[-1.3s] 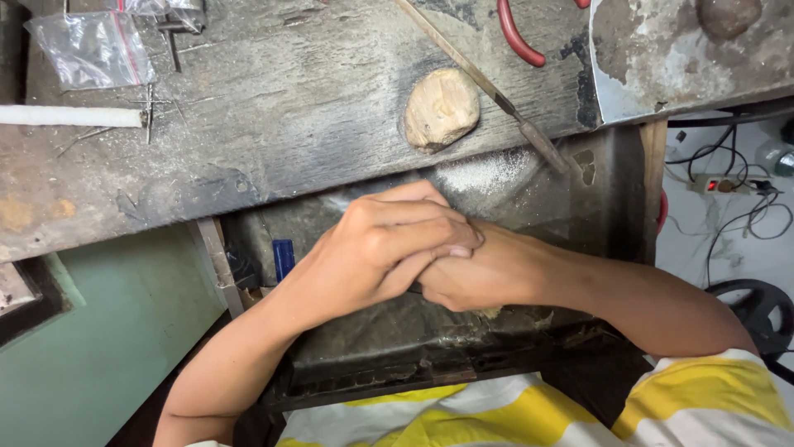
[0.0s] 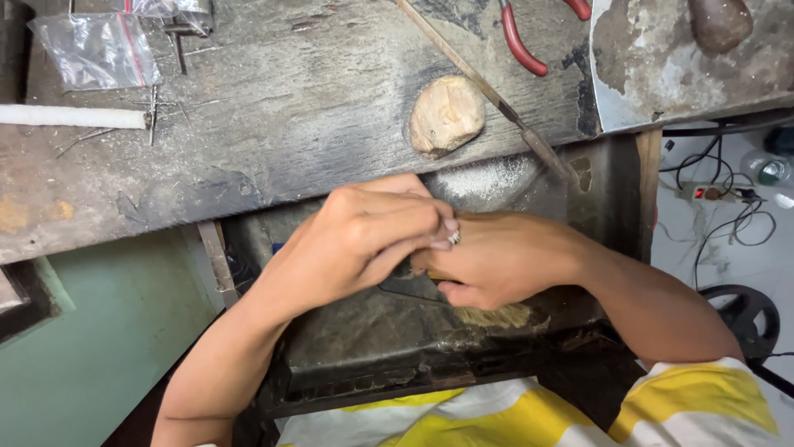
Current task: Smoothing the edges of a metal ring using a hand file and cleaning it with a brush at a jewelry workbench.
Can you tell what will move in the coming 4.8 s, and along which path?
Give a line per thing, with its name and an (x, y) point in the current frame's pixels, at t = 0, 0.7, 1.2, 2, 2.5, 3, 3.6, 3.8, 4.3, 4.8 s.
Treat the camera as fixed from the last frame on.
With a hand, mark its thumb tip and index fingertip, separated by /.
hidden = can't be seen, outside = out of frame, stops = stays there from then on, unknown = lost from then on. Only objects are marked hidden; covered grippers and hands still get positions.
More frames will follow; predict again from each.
silver ring with dark stone: (454, 235) (406, 183) (391, 171) (395, 175) (392, 175) (401, 179) (409, 187) (414, 190) (417, 193) (421, 195)
wide flat bristle brush: (484, 307) (493, 177) (491, 174) (564, 132) (573, 1) outside stops
left hand: (439, 234)/(428, 245) (412, 191)/(397, 158) (394, 177)/(372, 155) (397, 173)/(377, 159) (394, 172)/(375, 153) (401, 178)/(384, 159) (413, 191)/(393, 165) (415, 195)/(397, 170) (417, 193)/(400, 172) (415, 191)/(405, 176)
right hand: (445, 289)/(450, 278) (552, 186)/(559, 156) (540, 201)/(530, 202) (573, 160)/(577, 152) (610, 36)/outside (602, 65)/(594, 84) (444, 199)/(452, 181) (440, 201)/(445, 186) stops

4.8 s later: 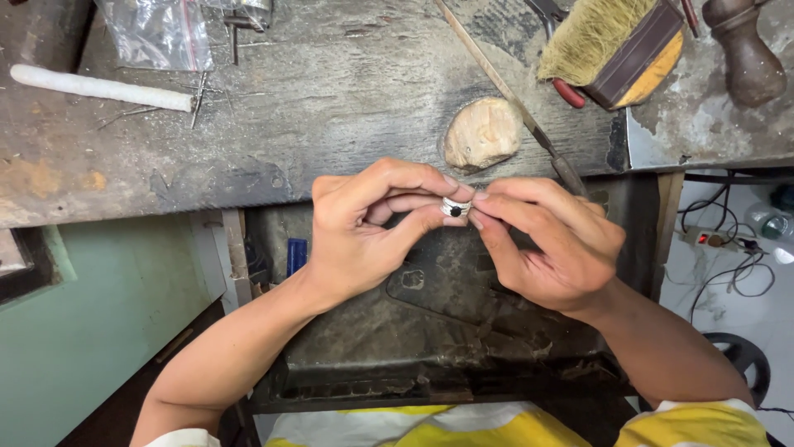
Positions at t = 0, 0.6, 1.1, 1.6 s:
silver ring with dark stone: (457, 209) (424, 150) (397, 144) (391, 146)
left hand: (452, 204)/(445, 189) (421, 149)/(430, 136) (388, 134)/(390, 107) (371, 137)/(366, 102)
right hand: (478, 212)/(481, 200) (502, 192)/(509, 186) unknown

